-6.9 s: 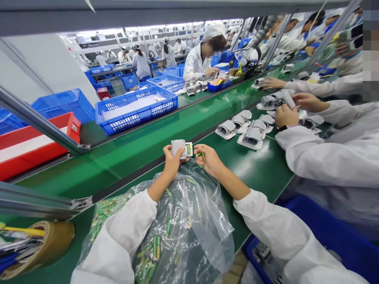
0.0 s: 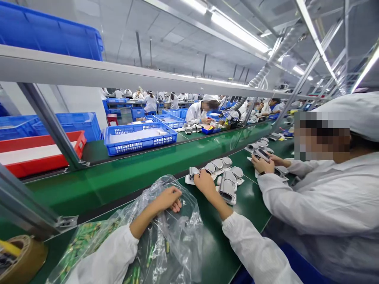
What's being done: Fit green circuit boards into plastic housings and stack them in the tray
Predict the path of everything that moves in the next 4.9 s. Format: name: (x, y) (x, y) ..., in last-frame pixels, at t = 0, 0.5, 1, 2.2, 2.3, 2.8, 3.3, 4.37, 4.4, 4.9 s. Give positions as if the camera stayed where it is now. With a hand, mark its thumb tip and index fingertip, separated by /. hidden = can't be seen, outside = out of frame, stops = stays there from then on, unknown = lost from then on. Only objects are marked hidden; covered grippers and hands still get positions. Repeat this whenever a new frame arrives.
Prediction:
white housing with grey cuff: (193, 175) (167, 173) (168, 175) (166, 177) (167, 178) (167, 178) (175, 182) stops
green battery: hidden hidden (183, 191) (182, 190) (183, 189) (186, 179) (184, 175) (182, 181) stops
left hand: (183, 193)/(182, 196) (163, 171)/(165, 170) (158, 170)/(166, 170) (157, 169)/(167, 171) (157, 170)/(167, 172) (158, 171)/(168, 171) (167, 172)/(176, 175) stops
right hand: (198, 174)/(200, 174) (181, 176)/(178, 174) (181, 193)/(178, 182) (184, 188)/(180, 187) (186, 187)/(181, 183) (181, 180)/(185, 178) (183, 177)/(185, 173) (179, 184)/(178, 180) (179, 184)/(178, 178) (181, 183)/(178, 182)

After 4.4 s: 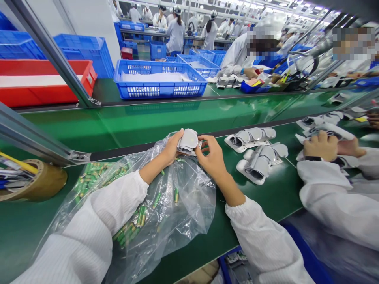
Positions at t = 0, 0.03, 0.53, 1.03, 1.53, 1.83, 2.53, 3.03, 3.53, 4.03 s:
green battery: (201, 143) (201, 143) (200, 144) (199, 143) (199, 150) (196, 151) (195, 151) (193, 142) (194, 143) hidden
green battery: hidden hidden hidden hidden hidden hidden hidden hidden (207, 140) (199, 144)
left hand: (184, 127)/(191, 135) (184, 127)/(191, 135) (185, 126)/(192, 134) (184, 126)/(191, 134) (188, 128)/(190, 137) (185, 127)/(187, 137) (183, 126)/(186, 135) (176, 125)/(182, 130) (178, 125)/(184, 131) (182, 125)/(187, 134)
right hand: (196, 146)/(196, 141) (196, 146)/(196, 139) (198, 145)/(194, 143) (205, 139)/(206, 138) (202, 143)/(199, 144) (199, 144)/(199, 149) (201, 143)/(199, 151) (200, 152)/(195, 152) (211, 143)/(205, 138) (196, 148)/(195, 149)

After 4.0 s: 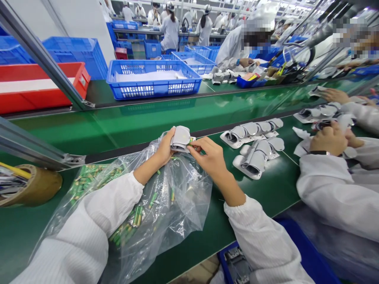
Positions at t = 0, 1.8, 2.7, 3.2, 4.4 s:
right hand: (190, 147)/(189, 148) (190, 148)/(190, 141) (190, 145)/(189, 138) (189, 147)/(187, 131) (188, 147)/(183, 144)

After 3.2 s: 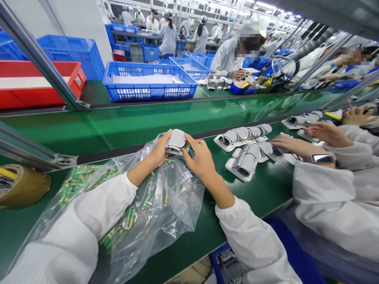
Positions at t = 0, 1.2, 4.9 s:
left hand: (172, 127)/(177, 136) (168, 127)/(176, 133) (213, 238)/(223, 234)
right hand: (183, 149)/(182, 134) (182, 150)/(178, 146) (197, 187)/(187, 185)

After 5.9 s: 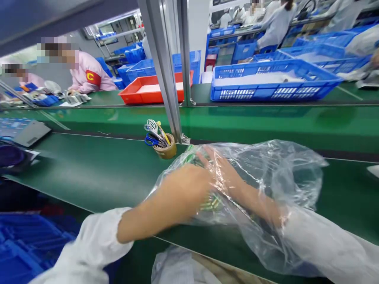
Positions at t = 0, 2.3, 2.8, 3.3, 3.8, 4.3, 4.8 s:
white housing with grey cuff: hidden outside (355, 166) (295, 126) (298, 132) (303, 142) (305, 144)
clear plastic bag of green batteries: (243, 197) hidden (247, 204) (268, 192) (262, 192) stops
handful of green batteries: hidden hidden hidden hidden (346, 153) (331, 153) (324, 146)
left hand: (207, 191)/(209, 185) outside (356, 167)/(330, 157) (303, 125)/(279, 119) (305, 133)/(280, 123) (313, 148)/(288, 132) (313, 150)/(290, 134)

